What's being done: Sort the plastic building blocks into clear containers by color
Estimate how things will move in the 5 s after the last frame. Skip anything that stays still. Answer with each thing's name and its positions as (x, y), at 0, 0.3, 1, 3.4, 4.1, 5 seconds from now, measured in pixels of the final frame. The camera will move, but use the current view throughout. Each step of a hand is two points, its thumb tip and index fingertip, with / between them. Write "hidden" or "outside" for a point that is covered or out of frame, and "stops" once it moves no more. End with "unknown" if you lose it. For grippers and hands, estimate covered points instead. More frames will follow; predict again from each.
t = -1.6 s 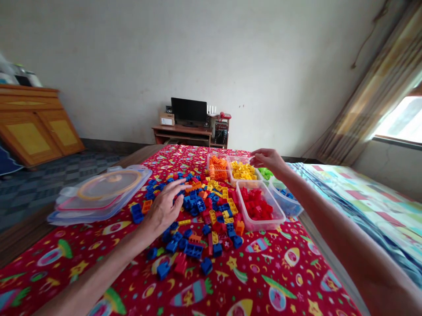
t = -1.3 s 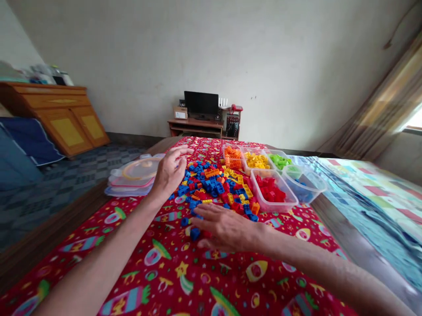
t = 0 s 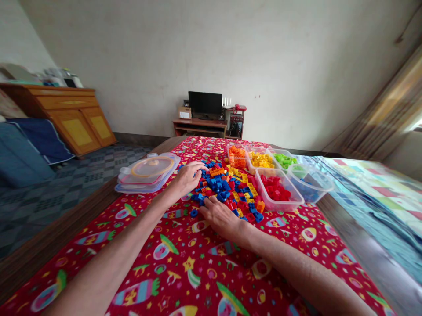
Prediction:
left hand: (200, 171)/(208, 173) (198, 172)/(206, 174) (197, 183)/(202, 178) (211, 194)/(223, 189) (213, 194)/(215, 195) (210, 178)/(212, 181)
right hand: (209, 218)/(202, 216) (211, 209)/(209, 213) unknown

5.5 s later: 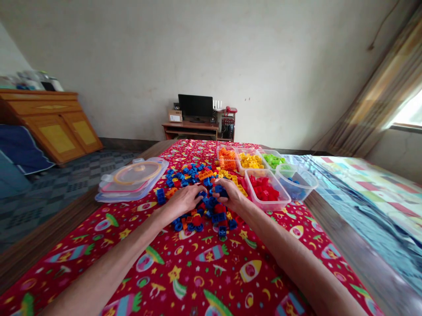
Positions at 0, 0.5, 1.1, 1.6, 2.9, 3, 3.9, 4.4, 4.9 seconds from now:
bunch of blue building blocks: (220, 191) (213, 191) (211, 201) (212, 202) (209, 192) (209, 192) (226, 172) (294, 172) hidden
left hand: (202, 197)/(207, 193) (206, 197)/(207, 195) (206, 203)/(210, 200) (201, 202)/(201, 201) (212, 184)/(214, 179) (208, 183)/(212, 175) (198, 175)/(203, 166) (200, 178)/(201, 170) (200, 186)/(205, 185)
right hand: (214, 182)/(217, 183) (213, 194)/(209, 193) (213, 205)/(212, 204) (210, 209)/(214, 202) (211, 179)/(200, 186) (209, 179)/(198, 186) (219, 168)/(222, 172) (292, 168)/(293, 170) (277, 151)/(272, 152)

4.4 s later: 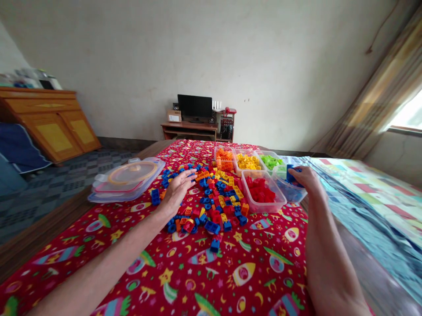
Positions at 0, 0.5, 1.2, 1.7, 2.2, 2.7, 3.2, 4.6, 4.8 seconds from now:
bunch of blue building blocks: hidden hidden hidden hidden hidden (180, 194) (180, 189) (191, 194) (187, 188)
left hand: (195, 179)/(197, 171) (195, 186)/(200, 186) (177, 194)/(185, 188) (167, 192)/(175, 189) (167, 208)/(170, 200) (177, 198)/(180, 194) (176, 189)/(187, 184) (192, 200)/(196, 195) (194, 191)/(193, 192)
right hand: (289, 169)/(290, 171) (273, 152)/(268, 153) (208, 199)/(205, 197) (207, 196)/(203, 196) (202, 208)/(199, 206) (203, 198)/(199, 193) (200, 189)/(199, 188) (202, 195)/(202, 198) (202, 194)/(203, 195)

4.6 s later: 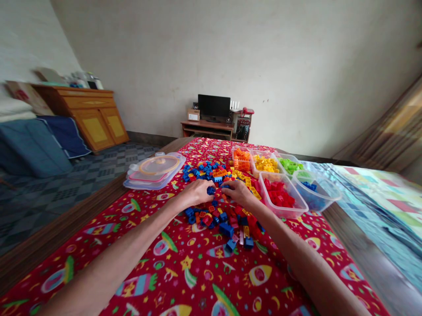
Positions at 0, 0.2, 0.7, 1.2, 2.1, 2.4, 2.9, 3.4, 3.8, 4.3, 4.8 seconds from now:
bunch of blue building blocks: (210, 190) (207, 184) (211, 182) (217, 184) (232, 190) (228, 184) (238, 180) (228, 184) (280, 162) (315, 186) (315, 186)
left hand: (212, 195)/(215, 191) (214, 187)/(212, 188) (218, 186)/(217, 179) (218, 190)/(224, 177) (217, 181)/(223, 167) (223, 182)/(223, 161) (212, 195)/(214, 192) (219, 185)/(219, 188) (222, 182)/(222, 183) (223, 187)/(224, 190) (256, 252)/(264, 237)
right hand: (221, 191)/(220, 194) (222, 191)/(222, 192) (225, 186)/(225, 185) (220, 182)/(220, 190) (224, 177)/(226, 184) (222, 176)/(224, 184) (232, 180)/(232, 180) (219, 185)/(221, 187) (273, 160)/(272, 159) (320, 162)/(321, 165) (261, 167)/(258, 175)

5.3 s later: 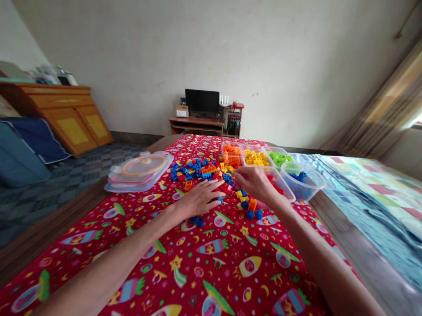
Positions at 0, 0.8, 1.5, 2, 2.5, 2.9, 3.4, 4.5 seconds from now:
left hand: (219, 203)/(224, 198) (209, 211)/(219, 196) (216, 202)/(216, 202) (214, 201)/(213, 201) (214, 201)/(215, 201) (212, 203)/(215, 202) (212, 203)/(213, 203) (211, 193)/(216, 190)
right hand: (236, 174)/(236, 185) (234, 197)/(232, 202) (223, 198)/(221, 187) (222, 197)/(219, 189) (222, 194)/(220, 190) (215, 194)/(218, 191) (222, 183)/(220, 194) (225, 215)/(227, 210)

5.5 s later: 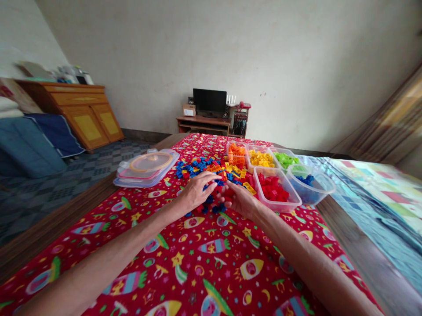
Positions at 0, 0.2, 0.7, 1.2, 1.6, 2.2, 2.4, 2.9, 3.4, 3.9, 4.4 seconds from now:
bunch of red building blocks: (222, 194) (231, 191) (231, 191) (230, 192) (220, 191) (220, 191) (221, 189) (221, 185) (232, 187) (266, 183) (272, 186)
left hand: (217, 184)/(223, 179) (214, 192)/(222, 183) (212, 193)/(218, 190) (215, 185)/(218, 186) (221, 186)/(222, 186) (220, 186)/(221, 184) (221, 187)/(221, 179) (217, 180)/(215, 175) (218, 179)/(218, 175) (210, 178)/(212, 179) (201, 190)/(207, 185)
right hand: (224, 179)/(225, 190) (228, 177)/(233, 189) (233, 196)/(232, 198) (227, 184)/(226, 191) (223, 185)/(223, 187) (222, 189)/(219, 184) (224, 189)/(218, 182) (225, 187)/(219, 180) (229, 177)/(228, 182) (264, 170)/(265, 171) (231, 201)/(225, 206)

